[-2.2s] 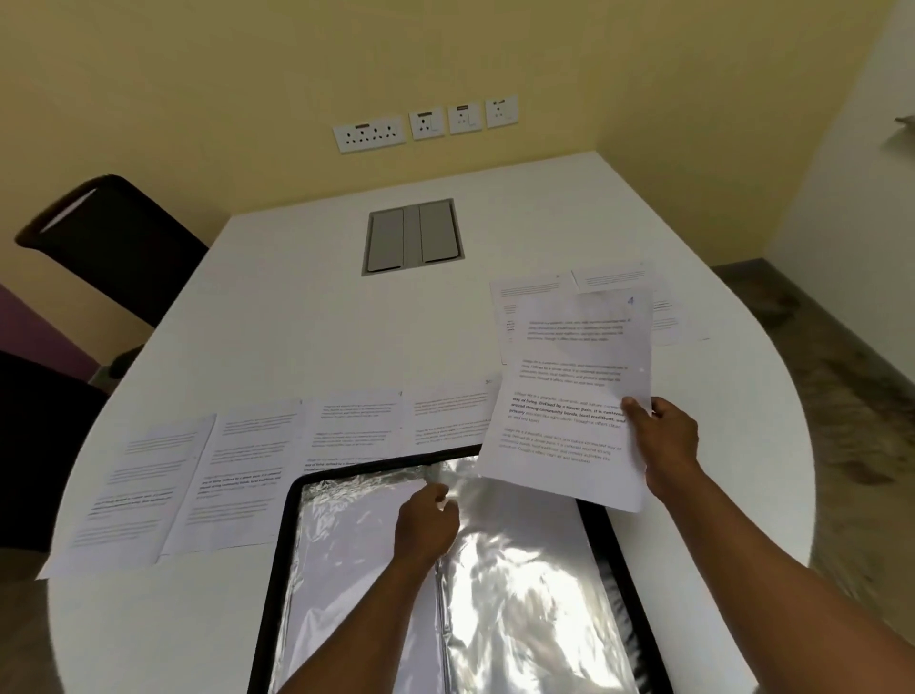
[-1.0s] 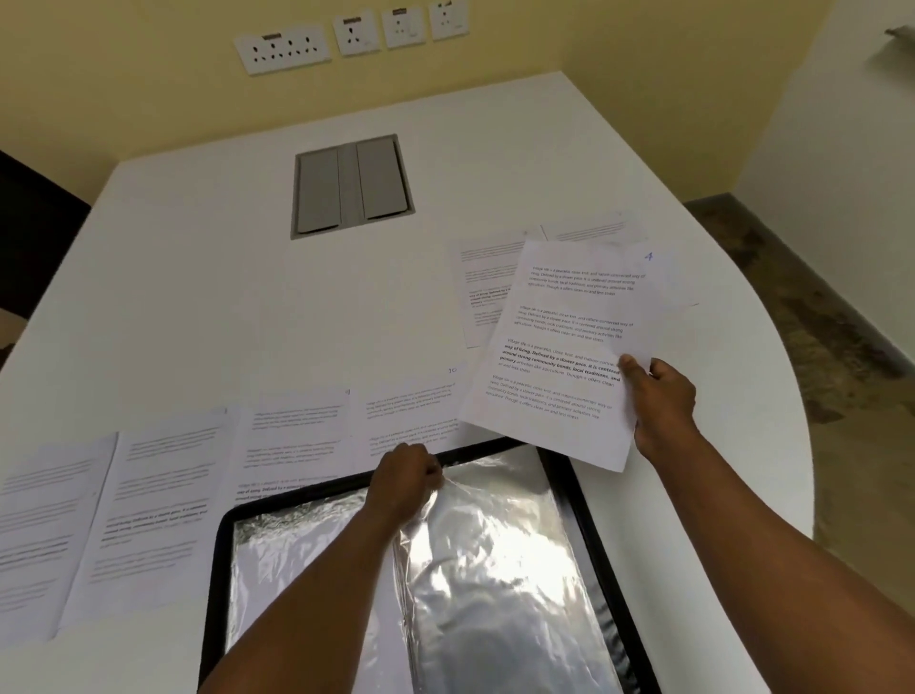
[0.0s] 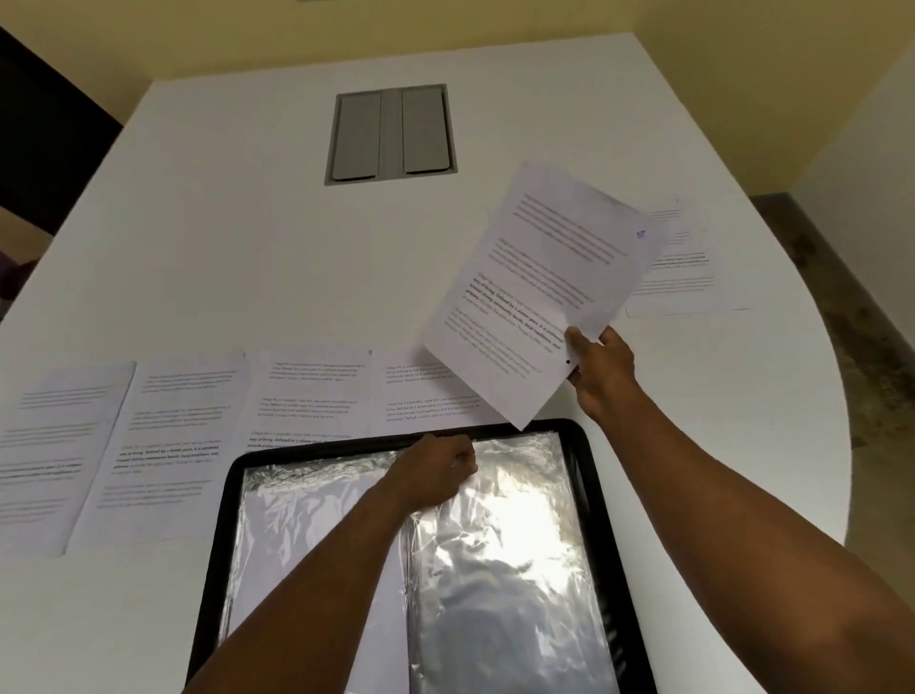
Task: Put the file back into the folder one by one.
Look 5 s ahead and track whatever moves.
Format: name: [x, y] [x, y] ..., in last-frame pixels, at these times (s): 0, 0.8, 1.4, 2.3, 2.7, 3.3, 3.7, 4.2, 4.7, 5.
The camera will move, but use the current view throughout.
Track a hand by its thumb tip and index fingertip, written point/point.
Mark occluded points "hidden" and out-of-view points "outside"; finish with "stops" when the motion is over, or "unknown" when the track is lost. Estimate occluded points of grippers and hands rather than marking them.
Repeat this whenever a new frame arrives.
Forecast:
printed sheet numbered 4: [540, 291] [491, 352] [467, 368] [484, 391] [481, 429] [485, 450] [484, 445] [491, 478] [490, 529] [495, 563]
left hand: [473, 462]/[470, 468] [464, 460]/[459, 444] [447, 443]/[448, 446] [443, 449]/[448, 452] [444, 447]/[450, 448] [442, 448]/[449, 448] [455, 448]/[460, 447] [495, 434]/[499, 439] stops
right hand: [565, 331]/[572, 319] [535, 360]/[532, 348] [512, 368]/[508, 356] [531, 394]/[522, 377] [527, 422]/[514, 406] [511, 393]/[515, 403] [512, 388]/[513, 393] [523, 425]/[517, 418] [519, 428]/[527, 425] [516, 430]/[509, 434]

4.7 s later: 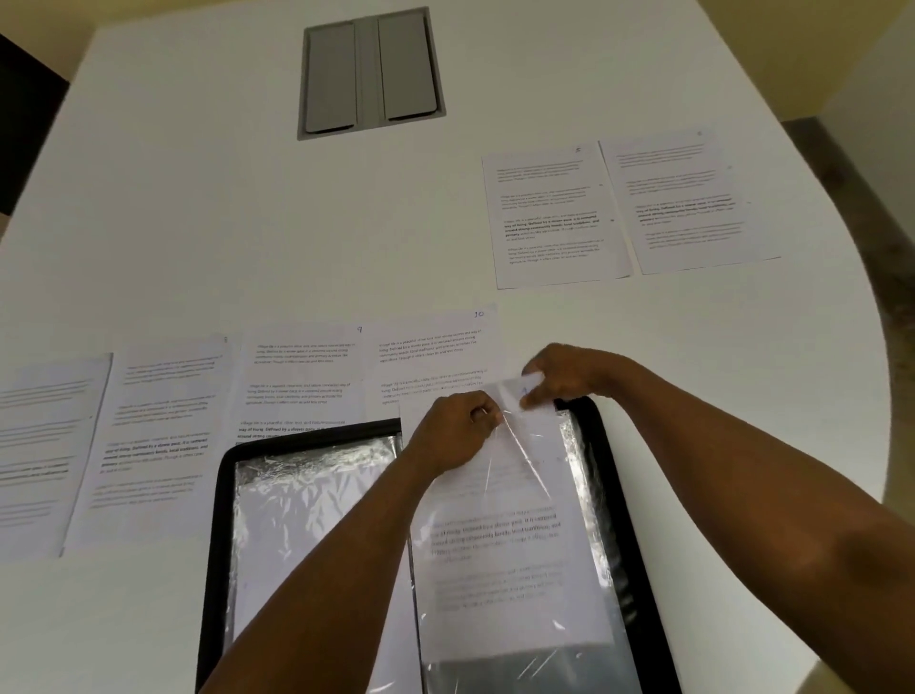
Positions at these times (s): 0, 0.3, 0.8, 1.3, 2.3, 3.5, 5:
printed sheet numbered 4: [497, 515] [504, 552] [513, 570] [517, 588] [309, 639] hidden hidden
printed sheet numbered 5: [555, 213] [555, 213] [555, 213] [555, 213] [555, 213] [555, 213] [526, 421]
clear plastic sleeve: [515, 555] [515, 557] [517, 559] [515, 556] [329, 582] [302, 520] [302, 520]
left hand: [491, 414]/[496, 420] [494, 414]/[499, 418] [491, 418]/[493, 423] [511, 477]/[468, 418] [222, 609]/[214, 625] [513, 298]/[485, 273] [431, 469]/[438, 443]
right hand: [524, 406]/[533, 402] [521, 410]/[514, 415] [541, 403]/[564, 414] [539, 457]/[540, 478] [398, 651]/[386, 588] [591, 290]/[617, 274] [617, 483]/[601, 460]

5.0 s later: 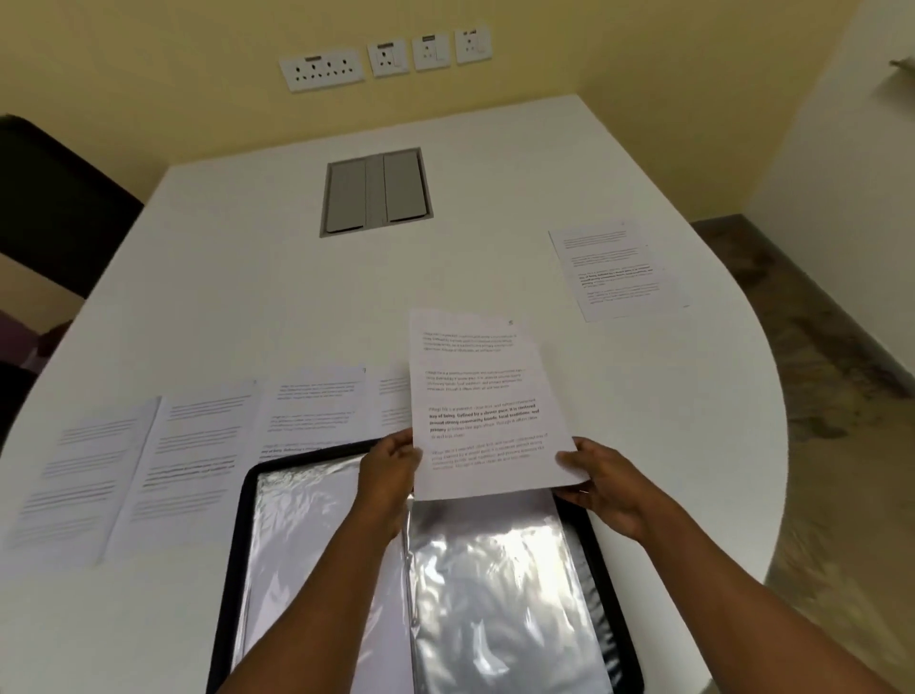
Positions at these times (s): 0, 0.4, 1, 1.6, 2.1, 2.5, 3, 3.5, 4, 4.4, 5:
printed sheet numbered 5: [486, 408] [513, 484] [604, 397] [595, 348] [562, 335] [556, 319] [496, 291] [463, 337] [454, 342] [469, 361] [454, 411]
clear plastic sleeve: [503, 594] [503, 594] [507, 569] [508, 565] [502, 569] [498, 563] [498, 558] [499, 559] stops
left hand: [418, 455]/[423, 434] [428, 528]/[436, 511] [453, 470]/[448, 444] [447, 465]/[451, 463] [451, 449]/[459, 448] [457, 433]/[460, 434] [458, 440]/[462, 445] [457, 434]/[458, 435] [456, 435]/[457, 436] [440, 451]/[442, 440] [425, 445]/[430, 445]
right hand: [558, 457]/[548, 444] [566, 475]/[561, 476] [660, 411]/[658, 407] [641, 370]/[637, 369] [605, 356]/[602, 352] [587, 348]/[587, 341] [514, 338]/[518, 326] [497, 368]/[498, 358] [491, 367]/[492, 359] [511, 374]/[512, 365] [501, 412]/[493, 404]

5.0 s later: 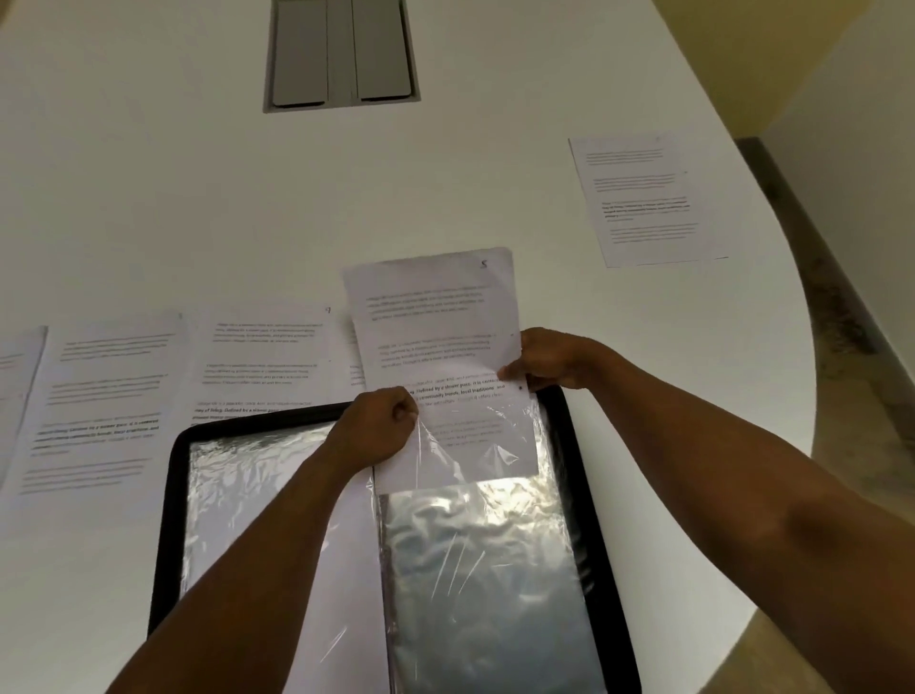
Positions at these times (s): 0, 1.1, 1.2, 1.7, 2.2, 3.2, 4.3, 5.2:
printed sheet numbered 5: [443, 372] [468, 479] [472, 514] [481, 550] [486, 552] [260, 620] [265, 562] hidden
clear plastic sleeve: [483, 544] [483, 536] [483, 538] [485, 549] [492, 551] [269, 619] [262, 532] [262, 532]
left hand: [408, 416]/[414, 418] [422, 412]/[430, 415] [421, 411]/[427, 415] [420, 404]/[425, 412] [424, 431]/[407, 389] [157, 613]/[169, 617] [428, 440]/[414, 416] [603, 299]/[613, 255]
right hand: [502, 380]/[492, 367] [475, 359]/[478, 358] [487, 394]/[484, 389] [474, 375]/[482, 404] [521, 475]/[542, 494] [277, 574]/[302, 549] [493, 419]/[497, 408] [630, 287]/[656, 256]

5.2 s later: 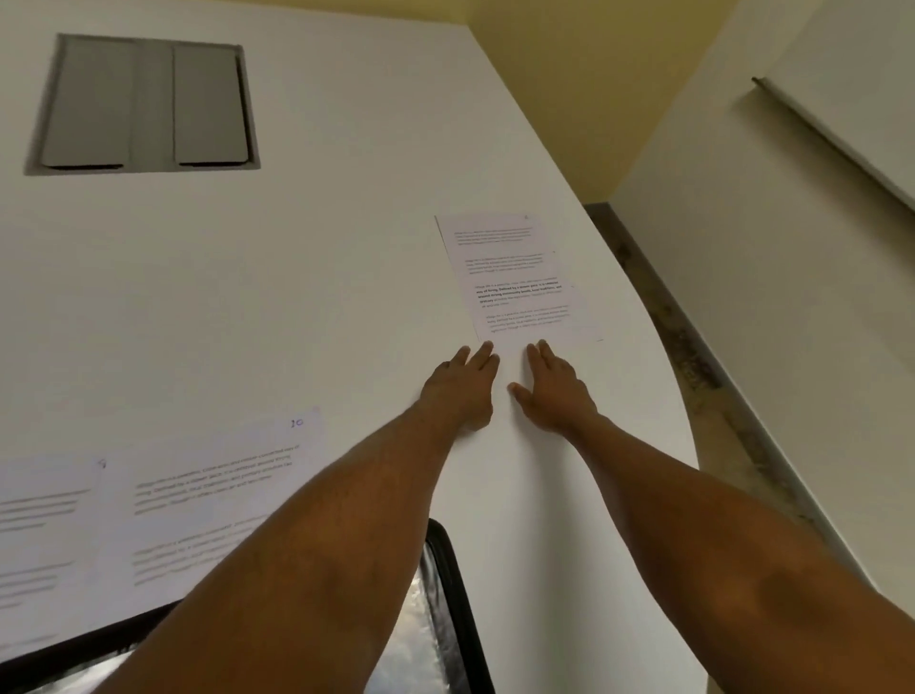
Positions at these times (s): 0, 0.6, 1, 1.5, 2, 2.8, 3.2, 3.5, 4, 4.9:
printed sheet numbered 6: [512, 279] [493, 349] [484, 381] [486, 367] [457, 451] [398, 672] [490, 541] [518, 528] [518, 512] [562, 460]
clear plastic sleeve: [422, 637] [422, 637] [422, 637] [422, 637] [422, 637] [422, 637] [422, 637] [422, 637] [385, 680] [384, 687]
left hand: [485, 400]/[491, 347] [453, 424]/[442, 417] [456, 440]/[413, 416] [442, 413]/[410, 402] [334, 588]/[337, 564] outside outside [251, 686]/[262, 641] [275, 626]/[260, 609] [249, 632]/[263, 639]
right hand: [512, 383]/[535, 345] [473, 441]/[473, 437] [521, 455]/[557, 444] [557, 434]/[553, 429] [555, 576]/[553, 559] outside [590, 629]/[586, 596] [603, 611]/[601, 584] [585, 583]/[586, 561] [609, 537]/[614, 521]

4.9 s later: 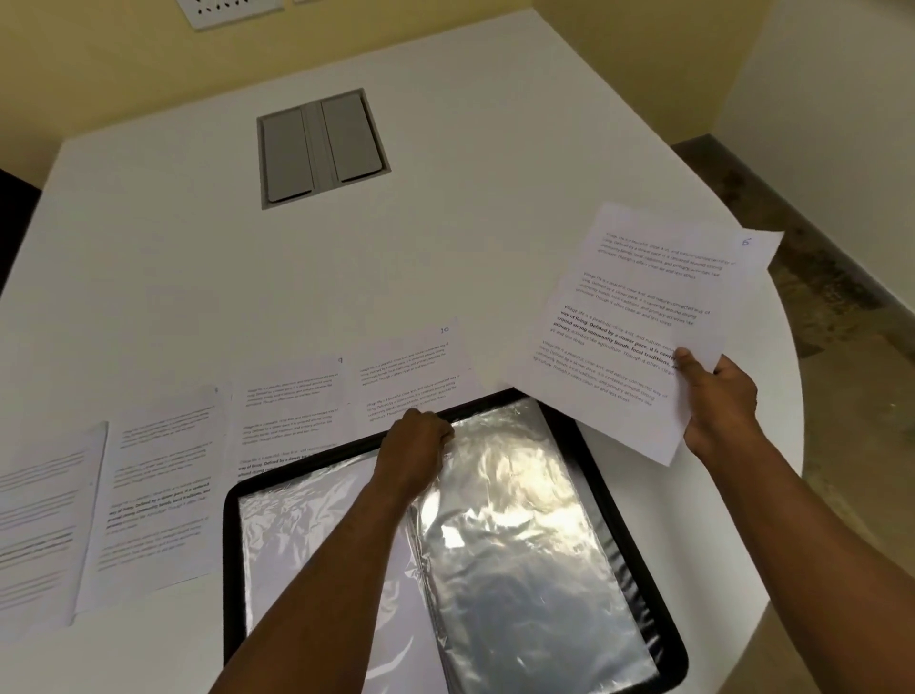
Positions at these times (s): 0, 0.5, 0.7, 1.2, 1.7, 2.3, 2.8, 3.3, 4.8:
printed sheet numbered 6: [643, 326] [559, 254] [527, 240] [483, 259] [444, 301] [450, 340] [455, 341] [449, 375] [473, 471]
clear plastic sleeve: [529, 551] [529, 553] [532, 553] [534, 561] [533, 570] stops
left hand: [439, 435]/[447, 442] [451, 437]/[454, 435] [457, 431]/[458, 429] [453, 428]/[458, 437] [447, 434]/[451, 429] [430, 446]/[434, 448] [424, 441]/[429, 441] [431, 434]/[431, 439] [465, 430]/[464, 434]
right hand: [674, 351]/[680, 345] [569, 308]/[576, 293] [538, 299]/[543, 283] [505, 311]/[511, 296] [476, 334]/[478, 319] [493, 346]/[491, 330] [501, 349]/[495, 333] [489, 376]/[483, 364] [488, 398]/[503, 395]

